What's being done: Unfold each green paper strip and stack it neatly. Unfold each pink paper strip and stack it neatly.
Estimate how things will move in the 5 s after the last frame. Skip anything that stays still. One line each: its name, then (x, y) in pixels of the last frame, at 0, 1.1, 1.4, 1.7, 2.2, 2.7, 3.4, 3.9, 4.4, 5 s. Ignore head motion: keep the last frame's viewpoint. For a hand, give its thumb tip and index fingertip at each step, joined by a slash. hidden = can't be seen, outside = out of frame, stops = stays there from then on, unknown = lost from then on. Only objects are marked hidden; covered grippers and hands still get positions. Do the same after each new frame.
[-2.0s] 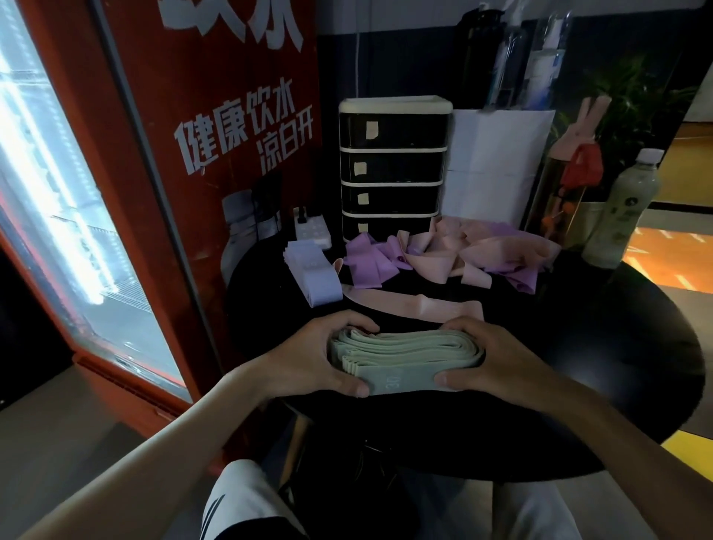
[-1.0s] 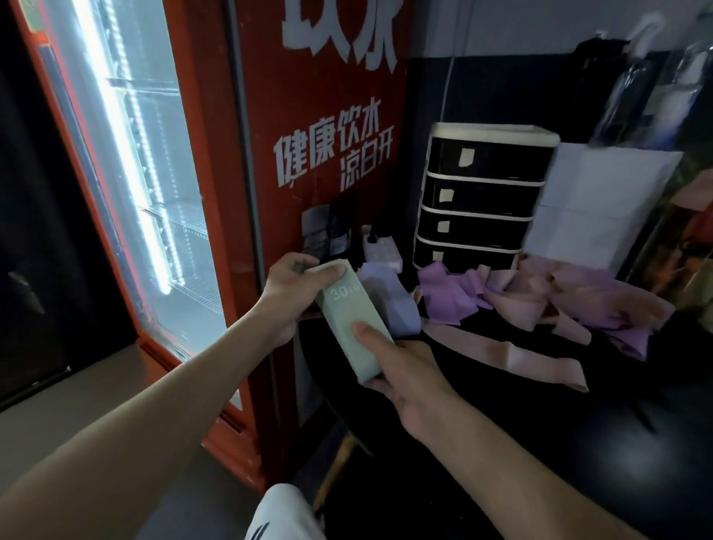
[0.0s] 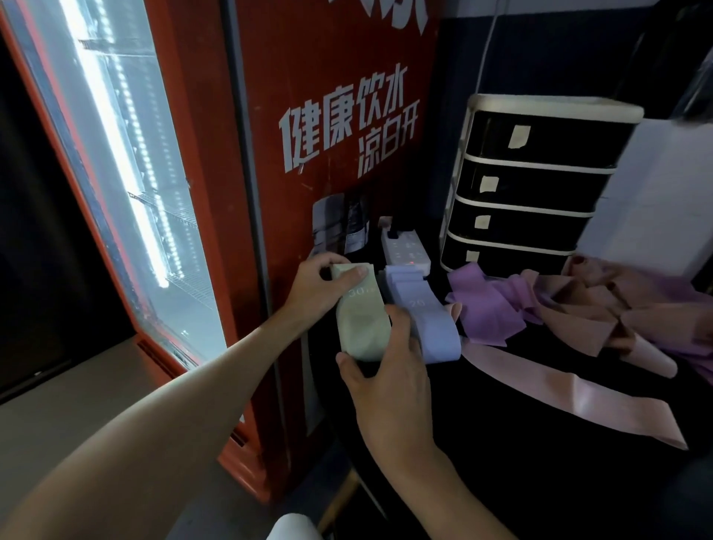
stack of green strips: (361, 313) (363, 313) (365, 317) (368, 324) (378, 336) (379, 339) (414, 333) stops
pink strip: (574, 393) (574, 393) (574, 393) (574, 393) (574, 393) (574, 393) (548, 383) (587, 397) (644, 381) (690, 321)
left hand: (361, 271)/(352, 272) (356, 294)/(356, 285) (358, 311)/(359, 302) (358, 315)/(361, 310) (360, 320)/(365, 313) (367, 324)/(366, 318) (504, 363)/(503, 362) (587, 384)/(564, 389) (654, 340)/(652, 347) outside
right hand: (336, 355)/(379, 306) (349, 354)/(376, 311) (351, 357)/(373, 312) (352, 370)/(376, 317) (378, 375)/(402, 325) (375, 376)/(399, 330) (546, 396)/(557, 363) (657, 427)/(644, 395) (708, 404)/outside outside

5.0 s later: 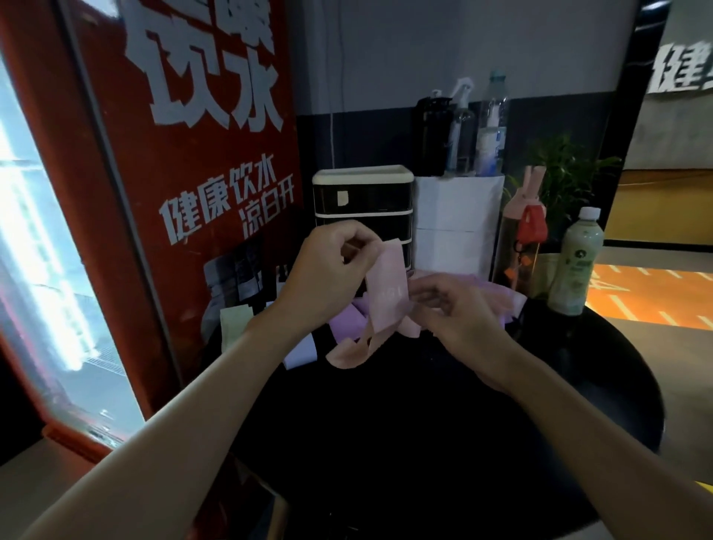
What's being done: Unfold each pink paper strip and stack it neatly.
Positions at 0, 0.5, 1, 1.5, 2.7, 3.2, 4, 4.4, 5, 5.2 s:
pink strip: (385, 295) (368, 324) (400, 351) (418, 347) (406, 318) (394, 314) (437, 356) (447, 392) (458, 391) (454, 391)
left hand: (375, 242)/(383, 249) (346, 243)/(356, 249) (354, 291)/(358, 282) (401, 290)/(410, 276) (407, 231)/(412, 234) (379, 187)/(387, 192) (339, 303)/(345, 296) (356, 368)/(366, 367) (416, 386)/(410, 383) (417, 387)/(409, 386)
right hand: (406, 306)/(401, 295) (379, 320)/(381, 321) (413, 286)/(395, 281) (414, 276)/(412, 257) (424, 247)/(421, 234) (404, 321)/(400, 297) (507, 382)/(503, 369) (520, 377)/(511, 378) (500, 369)/(503, 370) (445, 339)/(451, 346)

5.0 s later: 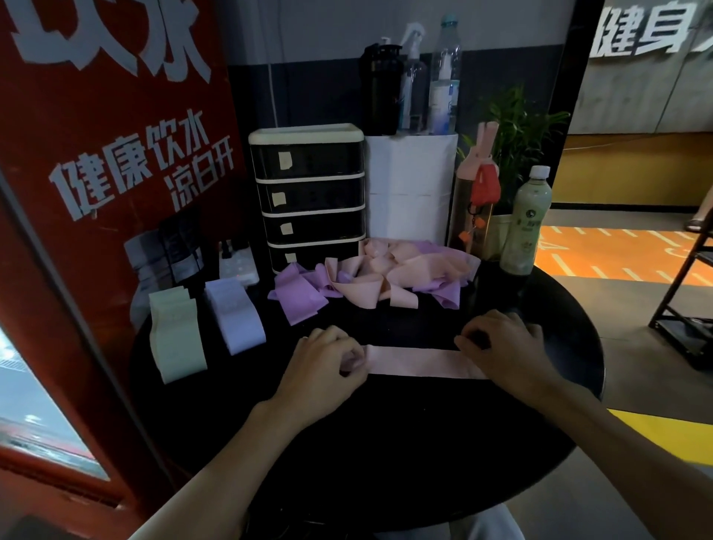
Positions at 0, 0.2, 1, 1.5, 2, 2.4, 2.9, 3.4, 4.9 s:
pink strip: (414, 362) (408, 360) (395, 356) (416, 378) stops
pink strip: (362, 291) (362, 291) (359, 274) (375, 260) (385, 246) (394, 275) (386, 295) (392, 308) (396, 306)
left hand: (373, 360)/(367, 357) (374, 361)/(365, 360) (365, 348)/(360, 351) (371, 275)/(363, 257) (362, 235)/(367, 220) (364, 216)/(375, 207) (364, 205)/(381, 199) (382, 219)/(379, 218) (379, 196)/(381, 190)
right hand: (456, 334)/(459, 335) (401, 308)/(408, 315) (371, 267)/(364, 267) (382, 239)/(372, 240) (405, 213)/(394, 206) (412, 210)/(404, 204) (407, 227)/(403, 224) (412, 231)/(401, 213) (407, 193)/(407, 169)

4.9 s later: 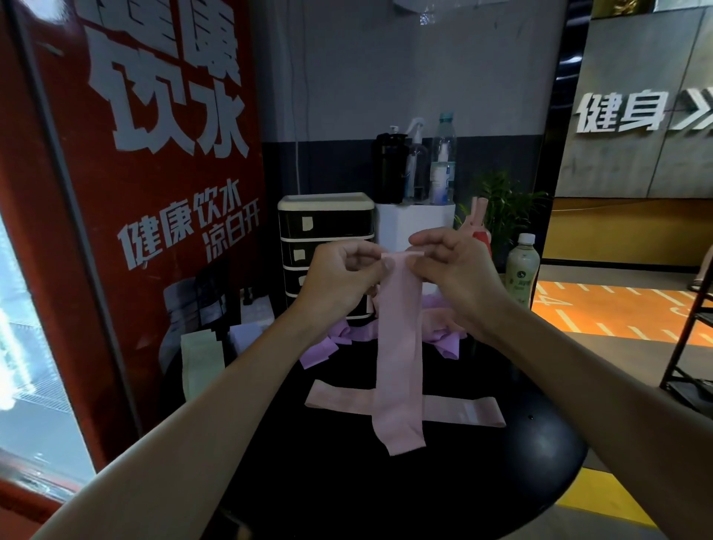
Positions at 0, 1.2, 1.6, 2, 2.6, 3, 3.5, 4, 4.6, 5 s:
pink strip: (399, 351) (389, 348) (388, 342) (384, 320) (383, 351) (405, 393) (402, 401) stops
left hand: (387, 263)/(389, 257) (386, 252)/(396, 247) (385, 237)/(387, 227) (365, 217)/(368, 212) (307, 271)/(307, 272) (313, 361)/(316, 359) (311, 378)/(314, 377) (311, 383)/(312, 383) (311, 386)/(311, 390) (389, 397)/(385, 393)
right hand: (409, 260)/(409, 243) (394, 234)/(392, 234) (390, 263)/(389, 255) (386, 351)/(379, 324) (465, 396)/(460, 382) (493, 388)/(489, 381) (491, 395)/(485, 388) (493, 398)/(485, 393) (488, 400)/(485, 402) (470, 383)/(469, 375)

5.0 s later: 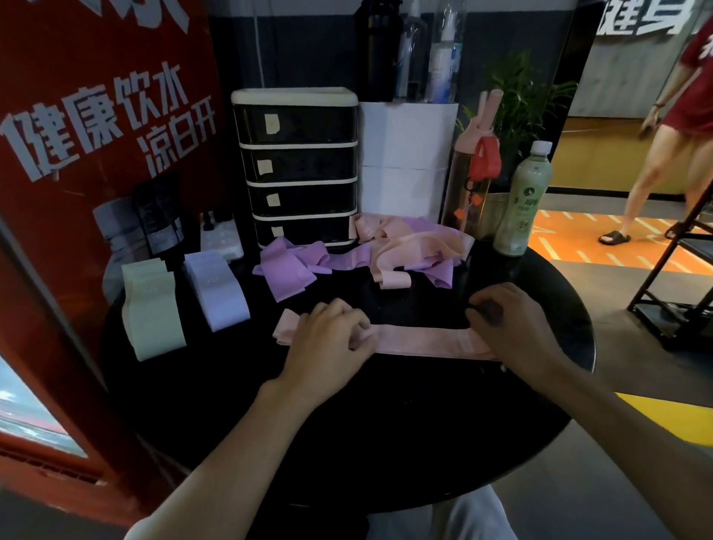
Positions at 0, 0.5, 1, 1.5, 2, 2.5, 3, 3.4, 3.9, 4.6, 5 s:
pink strip: (396, 338) (374, 323) (401, 344) stops
pink strip: (407, 251) (400, 253) (396, 245) (399, 265) (399, 261) (409, 257) (396, 257) (422, 244) (403, 238) (416, 258) (413, 252)
left hand: (375, 332)/(370, 327) (378, 332)/(372, 330) (369, 312)/(366, 291) (387, 252)/(390, 222) (385, 228)/(383, 210) (401, 209)/(402, 193) (384, 177)/(386, 160) (407, 162)/(409, 156) (400, 130)/(412, 126) (395, 116)/(390, 100) (400, 107)/(407, 100)
right hand: (466, 315)/(466, 306) (399, 279)/(394, 277) (407, 240)/(402, 244) (407, 200)/(406, 193) (420, 194)/(420, 187) (413, 183)/(424, 184) (416, 198)/(419, 177) (435, 167)/(434, 156) (442, 149)/(441, 134) (442, 140)/(455, 97) (447, 120)/(451, 99)

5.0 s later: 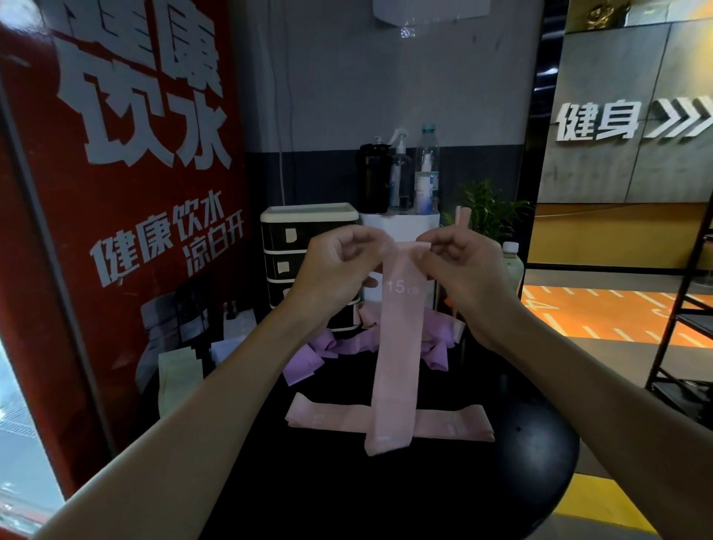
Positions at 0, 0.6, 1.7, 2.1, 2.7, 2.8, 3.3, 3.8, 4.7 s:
pink strip: (398, 345) (370, 342) (367, 353) (378, 356) (366, 341) (359, 345) (386, 395) (388, 415) (389, 418)
left hand: (383, 245)/(388, 239) (363, 248)/(361, 238) (369, 242)/(377, 243) (379, 251)/(379, 245) (313, 234)/(318, 234) (296, 245)/(301, 244) (290, 361)/(289, 361) (298, 390)/(295, 394) (301, 400)/(294, 406)
right hand: (416, 253)/(416, 241) (412, 249)/(395, 255) (391, 251)/(387, 252) (386, 268)/(386, 267) (399, 412)/(388, 391) (416, 420)/(403, 398) (468, 396)/(472, 375) (471, 406)/(472, 379) (473, 410)/(470, 389)

